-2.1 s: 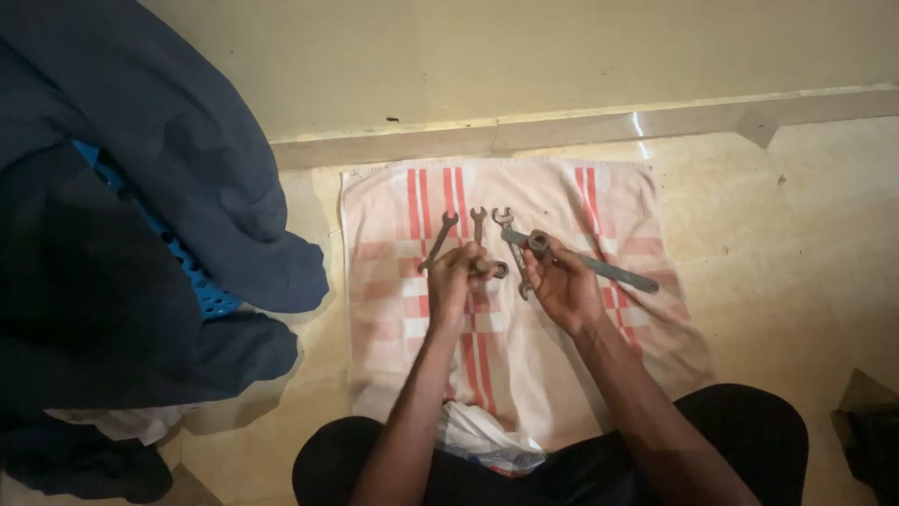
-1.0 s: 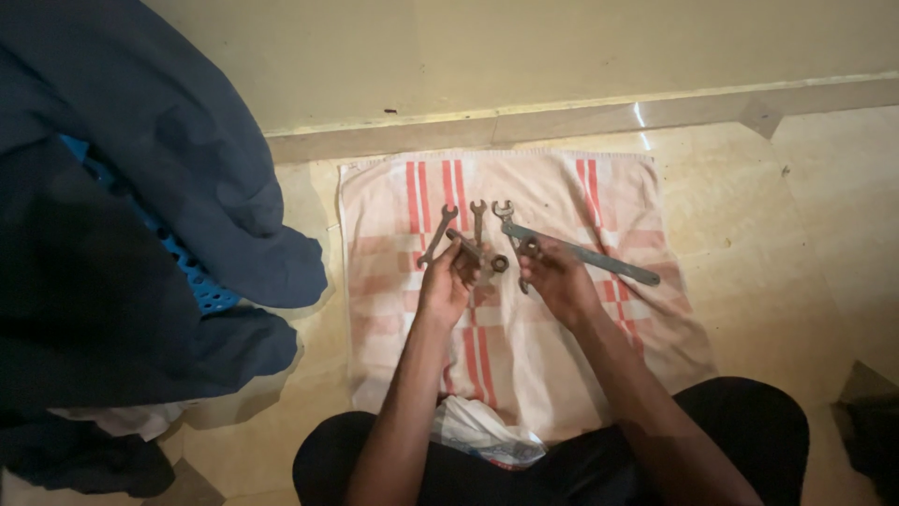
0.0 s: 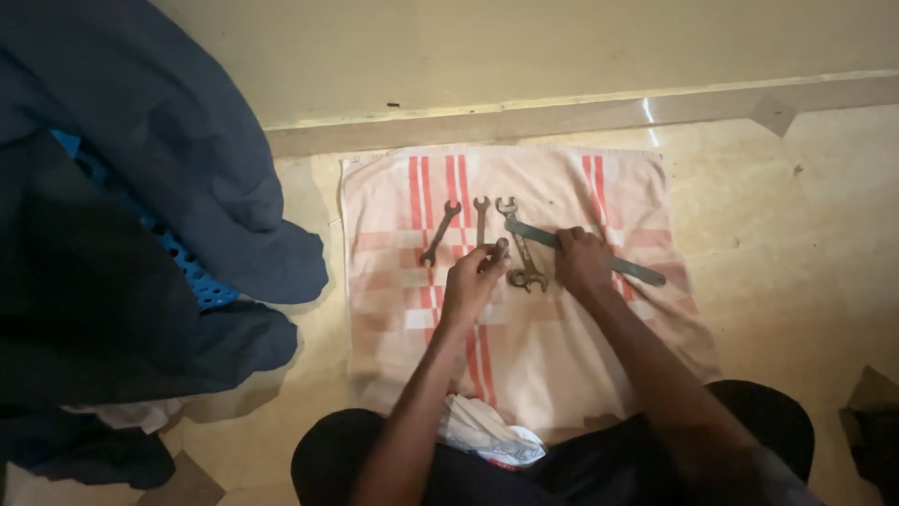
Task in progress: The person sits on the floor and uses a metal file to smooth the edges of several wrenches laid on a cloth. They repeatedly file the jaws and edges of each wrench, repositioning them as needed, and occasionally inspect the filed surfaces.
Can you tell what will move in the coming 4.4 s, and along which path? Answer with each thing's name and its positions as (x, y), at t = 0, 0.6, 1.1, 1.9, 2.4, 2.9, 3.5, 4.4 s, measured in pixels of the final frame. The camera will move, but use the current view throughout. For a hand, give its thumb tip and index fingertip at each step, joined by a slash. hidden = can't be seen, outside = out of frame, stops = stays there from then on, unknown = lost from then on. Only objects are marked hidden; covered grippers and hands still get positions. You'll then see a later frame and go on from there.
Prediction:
long blue-grey hacksaw blade: (584, 253) (539, 240) (539, 272) (555, 256) (554, 263) (546, 260) (578, 261) (605, 249)
rusty metal bolt: (496, 252) (483, 246) stops
left hand: (508, 262)/(502, 253) (494, 254)/(491, 240) (491, 250)/(485, 232) stops
right hand: (559, 245)/(558, 238) (529, 234)/(524, 216) (523, 251)/(513, 225) (502, 249)/(491, 227) (501, 246)/(491, 227) (525, 245)/(519, 227) (511, 242)/(502, 217) (511, 239)/(500, 226)

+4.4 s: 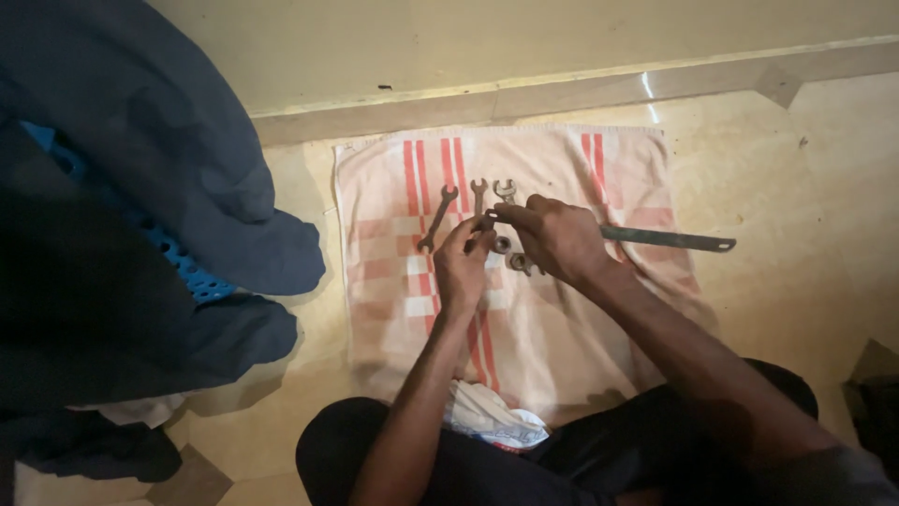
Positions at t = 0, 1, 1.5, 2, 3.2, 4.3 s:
long blue-grey hacksaw blade: (611, 232) (563, 209) (491, 242) (555, 143) (550, 107) (613, 130)
right hand: (512, 224)/(501, 211) (620, 156)/(608, 151) (526, 236)/(534, 238) (538, 206)/(539, 211) (507, 201)/(518, 206) (511, 198)/(516, 195)

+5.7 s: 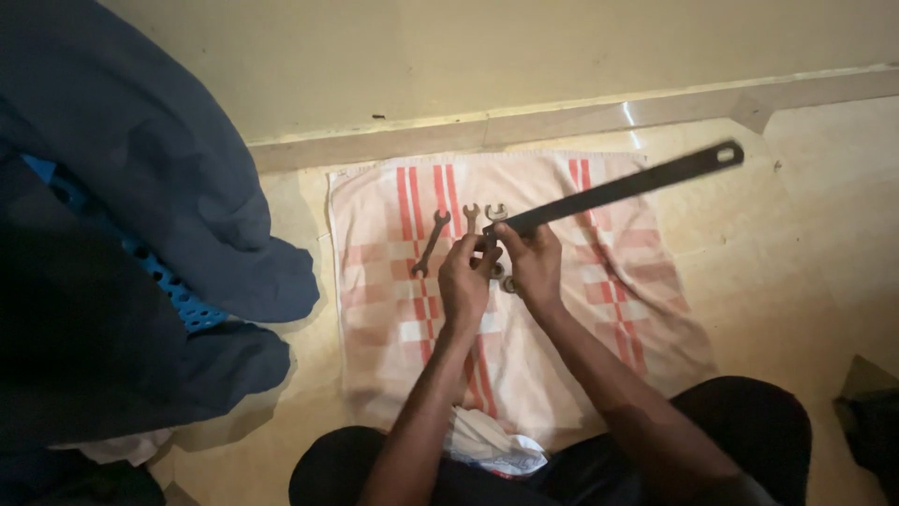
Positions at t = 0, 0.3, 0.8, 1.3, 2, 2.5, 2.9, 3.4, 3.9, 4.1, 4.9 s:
long blue-grey hacksaw blade: (612, 191) (619, 191) (617, 192) (618, 187) (616, 182) (606, 182) (605, 189) (606, 200) (613, 208) (611, 213) (561, 212)
left hand: (497, 249)/(490, 246) (498, 249)/(491, 245) (498, 251)/(492, 245) (495, 249)/(492, 238) (493, 249)/(483, 242) (492, 252)/(487, 234) (490, 251)/(485, 234) (487, 249)/(482, 229) stops
right hand: (500, 227)/(505, 225) (504, 228)/(508, 225) (505, 226)/(508, 225) (506, 221)/(508, 219) (526, 225)/(528, 211) (515, 225)/(514, 218) (509, 229)/(507, 222) (508, 230)/(506, 223) (510, 232)/(509, 224) (509, 232)/(507, 224) (525, 252)/(544, 224)

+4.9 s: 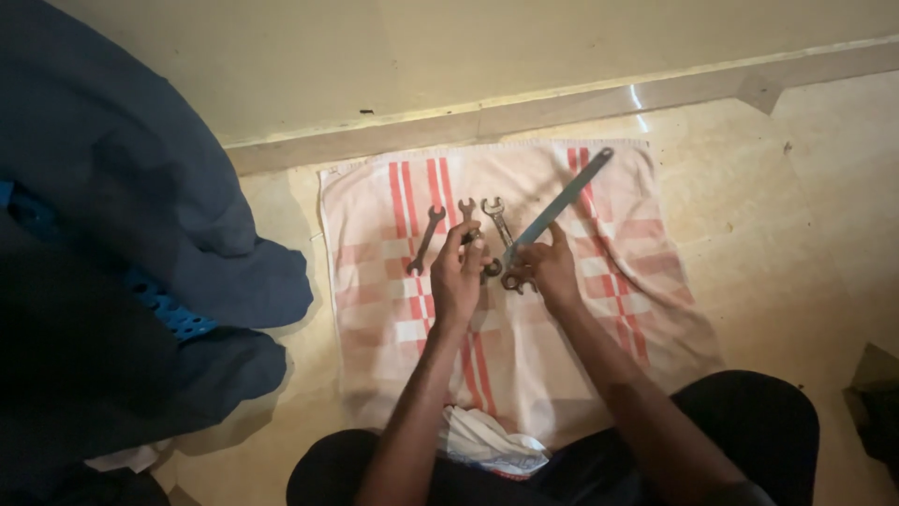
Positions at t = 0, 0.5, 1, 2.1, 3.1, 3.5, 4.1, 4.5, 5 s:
long blue-grey hacksaw blade: (559, 205) (552, 208) (574, 195) (594, 197) (595, 202) (596, 206) (596, 215) stops
right hand: (523, 247)/(542, 218) (518, 248)/(517, 235) (520, 217)/(516, 211) (496, 229)/(486, 217) (498, 228)/(491, 220) stops

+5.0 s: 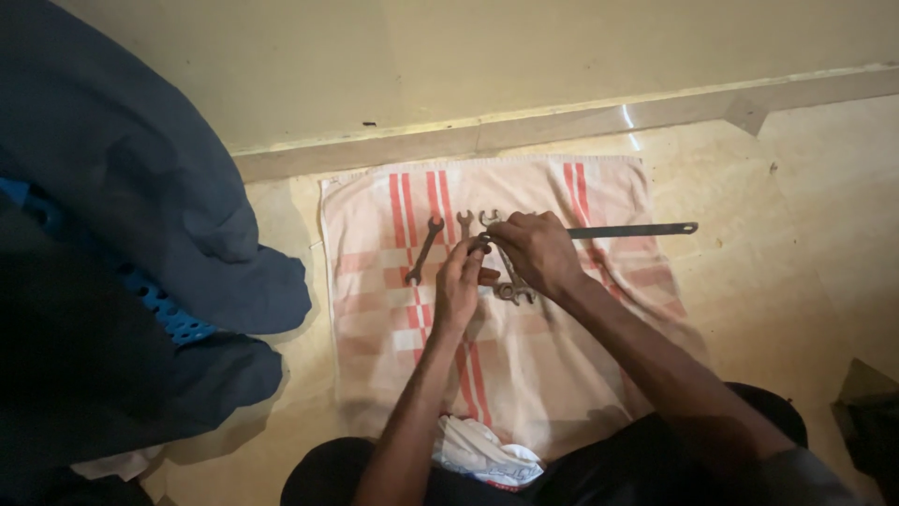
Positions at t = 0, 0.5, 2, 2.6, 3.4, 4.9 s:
long blue-grey hacksaw blade: (590, 232) (603, 228) (586, 224) (586, 224) (578, 249) (585, 219)

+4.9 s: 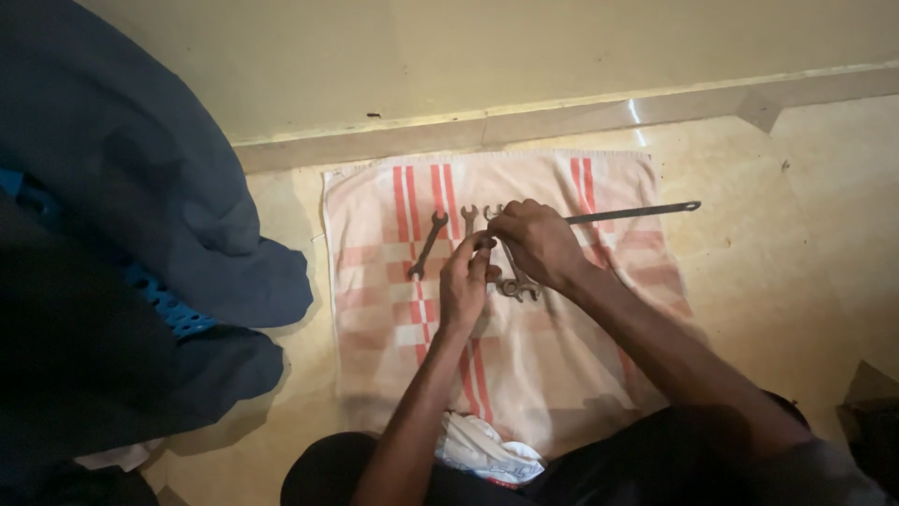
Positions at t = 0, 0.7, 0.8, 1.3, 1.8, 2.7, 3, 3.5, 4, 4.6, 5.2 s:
long blue-grey hacksaw blade: (594, 216) (599, 219) (594, 218) (594, 220) (598, 222) (601, 230) stops

